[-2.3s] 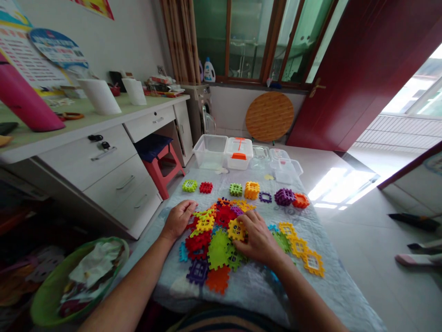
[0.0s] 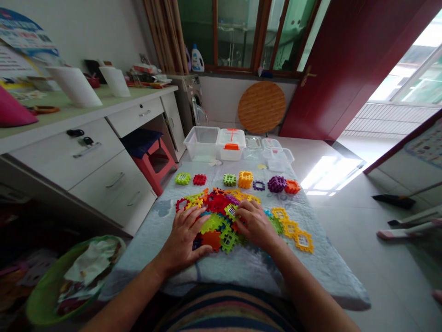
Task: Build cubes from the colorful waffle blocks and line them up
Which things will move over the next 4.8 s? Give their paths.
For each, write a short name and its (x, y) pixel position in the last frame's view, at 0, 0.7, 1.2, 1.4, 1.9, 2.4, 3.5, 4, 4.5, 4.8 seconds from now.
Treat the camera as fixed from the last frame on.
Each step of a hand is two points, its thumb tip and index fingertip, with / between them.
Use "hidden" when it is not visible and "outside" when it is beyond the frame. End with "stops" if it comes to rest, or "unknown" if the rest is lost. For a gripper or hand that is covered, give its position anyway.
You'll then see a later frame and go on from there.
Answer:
green waffle block with white window: (231, 211) (249, 214) (248, 214) (246, 211) (235, 215) (235, 215) (239, 215) (199, 180) (184, 176) (185, 177)
left hand: (211, 249)/(210, 217) (184, 197)/(188, 196) (181, 197)/(187, 196) (181, 197)/(186, 195) (196, 235)/(206, 231) (211, 209)/(216, 207) (239, 225)/(244, 205) (201, 191)/(204, 177) (179, 182)/(186, 172) (179, 186)/(189, 171)
right hand: (237, 219)/(234, 219) (256, 208)/(254, 205) (255, 222)/(248, 207) (249, 219)/(247, 205) (262, 212)/(261, 204) (267, 212)/(263, 208) stops

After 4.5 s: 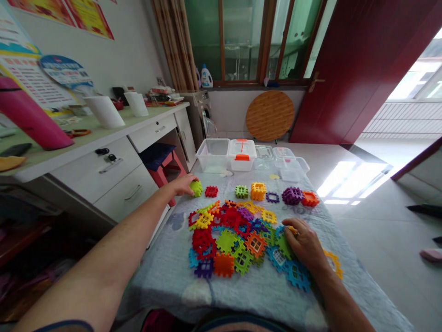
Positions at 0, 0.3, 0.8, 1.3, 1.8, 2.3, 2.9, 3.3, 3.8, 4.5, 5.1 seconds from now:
red waffle block with white window: (193, 219) (193, 219) (193, 219) (193, 219) (193, 219) (193, 219) (193, 219) (193, 219) (193, 219) (213, 230) (212, 229)
yellow lattice waffle block: (204, 219) (204, 219) (204, 219) (206, 220) (209, 220) (236, 225) (242, 238) stops
left hand: (192, 194)/(198, 184) (191, 198)/(201, 183) (190, 198)/(200, 183) (217, 225)/(217, 202) (214, 223)/(222, 211) (249, 232)/(251, 213) (201, 258)/(209, 227) (206, 236)/(211, 222) (222, 224)/(224, 205) (219, 239)/(220, 216) (201, 233)/(201, 210)

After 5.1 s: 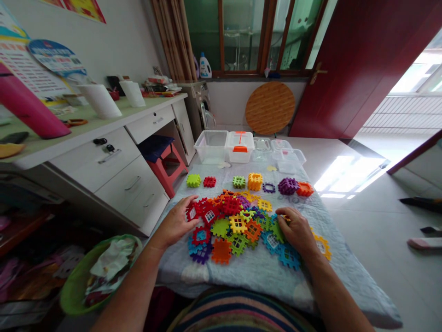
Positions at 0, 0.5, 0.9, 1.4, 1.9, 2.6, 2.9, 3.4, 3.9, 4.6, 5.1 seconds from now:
red waffle block with white window: (210, 216) (206, 217) (210, 215) (185, 212) (184, 216) (184, 216) (191, 199) (211, 178) stops
left hand: (199, 219)/(199, 198) (211, 223)/(212, 201) (214, 221)/(216, 200) (188, 218)/(193, 199) (184, 223)/(191, 202) (183, 223)/(189, 204) (192, 205)/(199, 187) (206, 183)/(216, 171) unknown

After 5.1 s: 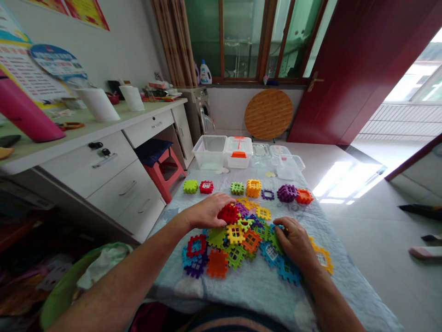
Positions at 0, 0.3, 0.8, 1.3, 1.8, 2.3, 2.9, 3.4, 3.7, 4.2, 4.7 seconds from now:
red waffle block: (229, 213) (227, 213) (223, 215) (218, 201) (212, 219) (214, 218) (212, 218) (215, 218) (216, 217) (216, 218) (213, 214)
left hand: (224, 223)/(239, 204) (224, 220)/(237, 201) (219, 226)/(230, 207) (216, 212)/(225, 193) (209, 230)/(219, 211) (213, 229)/(220, 206) (202, 229)/(215, 208) (211, 227)/(221, 206) (214, 227)/(222, 206) (216, 227)/(224, 206) (213, 219)/(221, 197)

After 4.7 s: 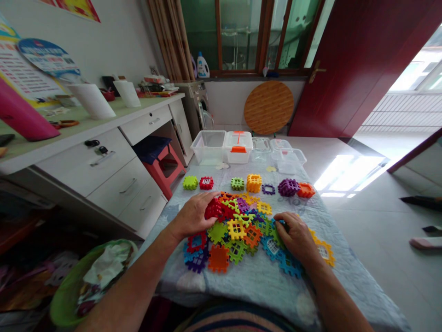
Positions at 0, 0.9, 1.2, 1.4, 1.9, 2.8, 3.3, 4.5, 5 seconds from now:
red waffle block: (213, 209) (209, 182) (210, 182) (207, 180) stops
small bunch of red waffle blocks: hidden (200, 210) (200, 210) (200, 210) (200, 210) (200, 210) (200, 210) (198, 210) (186, 205)
left hand: (214, 215)/(221, 193) (207, 188)/(217, 173) (207, 188)/(217, 174) (207, 182)/(215, 168) (200, 207)/(206, 196) (204, 189)/(208, 182) (203, 188)/(209, 181) (198, 219)/(203, 202) (190, 206)/(191, 206)

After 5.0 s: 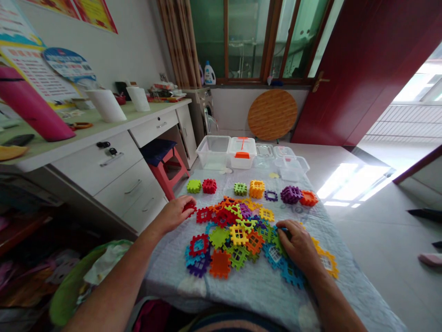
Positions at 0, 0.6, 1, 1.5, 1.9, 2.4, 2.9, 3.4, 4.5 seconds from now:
small bunch of red waffle blocks: (190, 207) (202, 215) (207, 214) (189, 220) (188, 223) (188, 220) (189, 220) (190, 220) (210, 180)
left hand: (194, 209)/(195, 209) (204, 222)/(205, 208) (201, 217)/(207, 220) (188, 218)/(195, 214) (179, 234)/(193, 216) (187, 228)/(190, 216) unknown

